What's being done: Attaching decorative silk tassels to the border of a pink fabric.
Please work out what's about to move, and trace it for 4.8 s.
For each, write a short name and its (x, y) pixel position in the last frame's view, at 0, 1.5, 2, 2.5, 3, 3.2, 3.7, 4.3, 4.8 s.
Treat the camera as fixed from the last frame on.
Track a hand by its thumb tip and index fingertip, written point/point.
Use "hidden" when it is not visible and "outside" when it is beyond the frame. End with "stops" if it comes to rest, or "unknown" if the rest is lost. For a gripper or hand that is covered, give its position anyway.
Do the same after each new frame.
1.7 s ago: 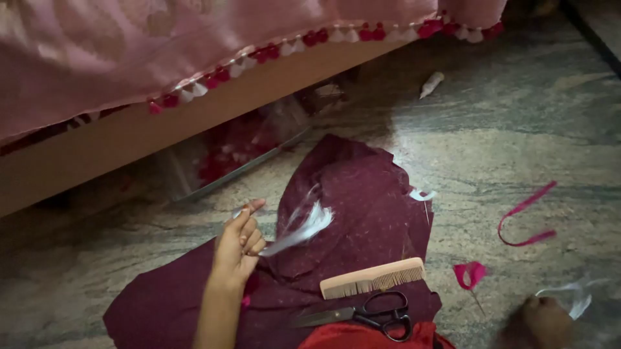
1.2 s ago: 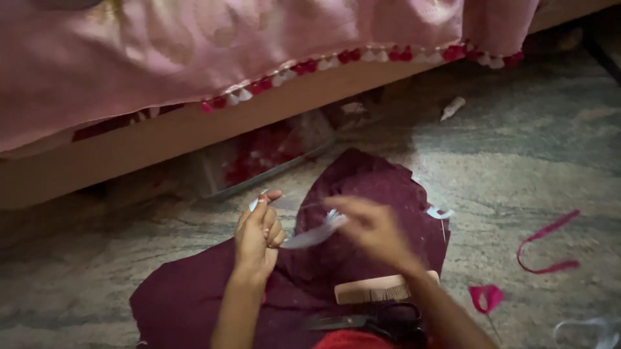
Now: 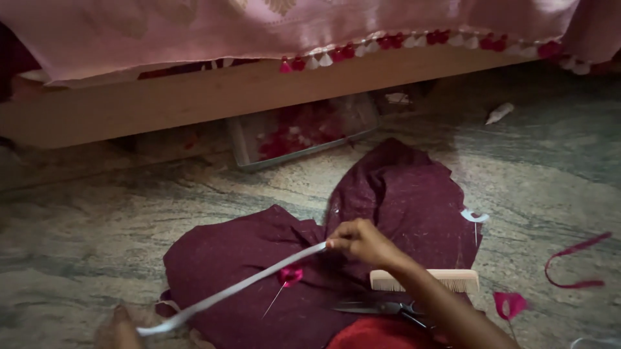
white silk thread bundle: (238, 287) (308, 268) (292, 275) (288, 276) (279, 282) (280, 282) (282, 286) stops
sewing needle: hidden hidden hidden (402, 218) (399, 226) (400, 225) (382, 225) hidden hidden
left hand: (125, 307)/(133, 316) (373, 233)/(375, 233) (372, 222)/(375, 222) (372, 224)/(375, 224) (368, 228)/(370, 228) (368, 221)/(371, 223) (362, 217)/(366, 222) (361, 219)/(367, 221) (372, 219)/(375, 216)
right hand: (330, 245)/(328, 247) (507, 232)/(502, 222) (485, 220)/(492, 218) (395, 221)/(393, 219) (388, 229)/(387, 229) (390, 228)/(388, 223) (383, 229)/(382, 229) (380, 222)/(376, 214) (379, 219)/(373, 226)

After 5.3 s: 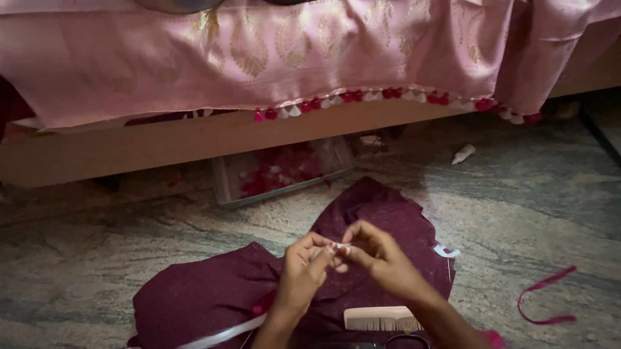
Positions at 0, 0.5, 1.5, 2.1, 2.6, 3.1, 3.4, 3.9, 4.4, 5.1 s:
white silk thread bundle: (241, 329) (246, 323) (252, 316) (248, 319) (247, 323) (255, 318) (317, 228) (356, 221) (403, 186) (420, 184)
sewing needle: hidden (345, 269) (349, 240) (332, 251) (325, 247) (323, 246) (343, 216) (396, 189) (416, 171) (447, 142)
left hand: (332, 248)/(336, 250) (318, 232)/(333, 239) (320, 227)/(316, 210) (321, 248)/(324, 249) (309, 246)/(314, 251) (297, 243)/(315, 244) (320, 256)/(327, 260) (321, 261)/(327, 263) (375, 199)/(379, 171) (432, 157)/(435, 152)
right hand: (345, 248)/(341, 247) (344, 247)/(340, 246) (358, 247)/(351, 240) (343, 261)/(340, 252) (332, 250)/(332, 248) (329, 253)/(327, 250) (353, 221)/(352, 222) (402, 194)/(401, 189) (411, 192)/(413, 185) (399, 288)/(391, 296)

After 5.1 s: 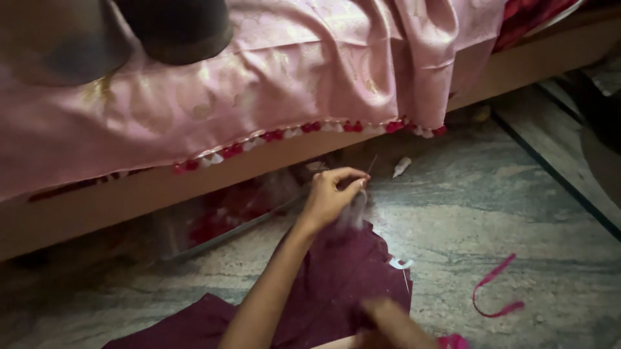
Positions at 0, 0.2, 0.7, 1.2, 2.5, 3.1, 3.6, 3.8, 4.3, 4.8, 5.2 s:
white silk thread bundle: (355, 207) (366, 202) (339, 254) (335, 267) (335, 274) (329, 274) (325, 275) (285, 278) (276, 268) (268, 259) (261, 252)
peach plastic comb: (338, 344) (343, 326) (349, 212) (330, 234) (338, 269) (361, 265) (365, 338) hidden hidden hidden hidden
left hand: (361, 181)/(364, 176) (355, 206)/(358, 206) (318, 285)/(322, 283) (309, 302)/(312, 298) (303, 310)/(307, 306) (299, 309)/(304, 307) (292, 292)/(296, 287) (274, 267)/(276, 264) (217, 188)/(221, 185) (175, 191)/(207, 174) (194, 195)/(199, 195)
right hand: (363, 310)/(356, 320) (372, 336)/(365, 328) (368, 247)/(356, 233) (378, 247)/(364, 235) (385, 279)/(379, 274) (386, 279)/(378, 270) (319, 295)/(318, 280) (272, 258)/(268, 255) (255, 215)/(249, 206) (260, 209)/(256, 207) (235, 218)/(234, 214)

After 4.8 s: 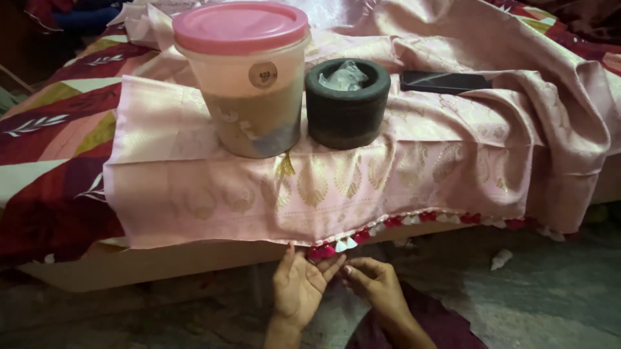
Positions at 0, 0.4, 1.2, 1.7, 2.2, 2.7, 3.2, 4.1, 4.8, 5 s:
white silk thread bundle: (355, 326) (348, 316) hidden hidden hidden hidden (331, 287) (329, 283) (329, 203) (329, 195)
left hand: (291, 246)/(317, 233) (298, 249)/(301, 249) (303, 250)/(304, 250) (298, 248)/(300, 250) (302, 247)/(298, 245) (313, 249)/(309, 237) (322, 238)/(328, 222) (315, 243)/(323, 226) (310, 241)/(330, 231) (310, 241)/(331, 232)
right hand: (349, 270)/(344, 267) (327, 275)/(325, 271) (322, 260)/(319, 254) (310, 259)/(308, 253) (317, 257)/(333, 237) (320, 249)/(320, 240) (329, 222)/(324, 217) (325, 216)/(324, 215) (360, 101)/(359, 98) (360, 86)/(361, 84)

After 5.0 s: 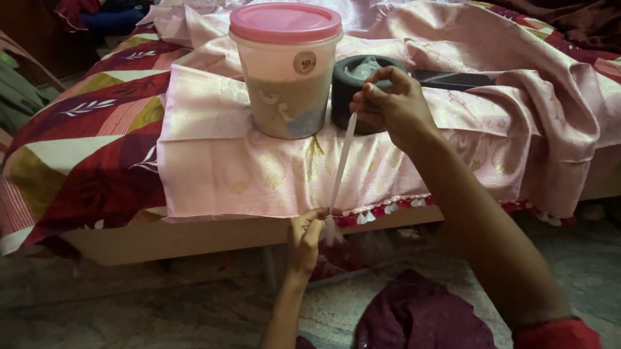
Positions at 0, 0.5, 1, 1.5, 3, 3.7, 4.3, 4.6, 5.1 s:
white silk thread bundle: (339, 178) (353, 204) (328, 268) (317, 254) (322, 258) (325, 251) (321, 255) (324, 256) (323, 262)
peach plastic comb: hidden hidden hidden hidden (374, 255) (380, 260) (365, 326) stops
left hand: (321, 221)/(339, 213) (329, 225)/(329, 216) (323, 232)/(311, 232) (314, 240)/(307, 233) (316, 223)/(321, 229) (322, 228)/(328, 237) (320, 246)/(318, 249) (318, 240)/(321, 242) (321, 238)/(322, 234)
right hand: (368, 83)/(369, 81) (422, 142)/(423, 135) (334, 329)/(333, 320) (324, 228)/(322, 241) (369, 262)/(356, 250) (361, 252)/(350, 253) (321, 240)/(321, 251) (325, 247)/(315, 246) (332, 253)/(328, 246)

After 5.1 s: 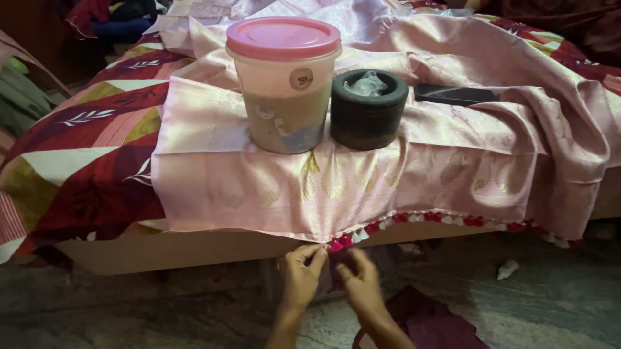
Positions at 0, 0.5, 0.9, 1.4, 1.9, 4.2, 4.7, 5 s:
thin gold thread strand: hidden hidden (320, 167) (312, 161) (319, 241) hidden (352, 274) (351, 277)
right hand: (335, 264)/(331, 256) (322, 176)/(323, 167) (330, 184)/(328, 184) (315, 179)/(309, 175) (321, 228)/(323, 217) unknown

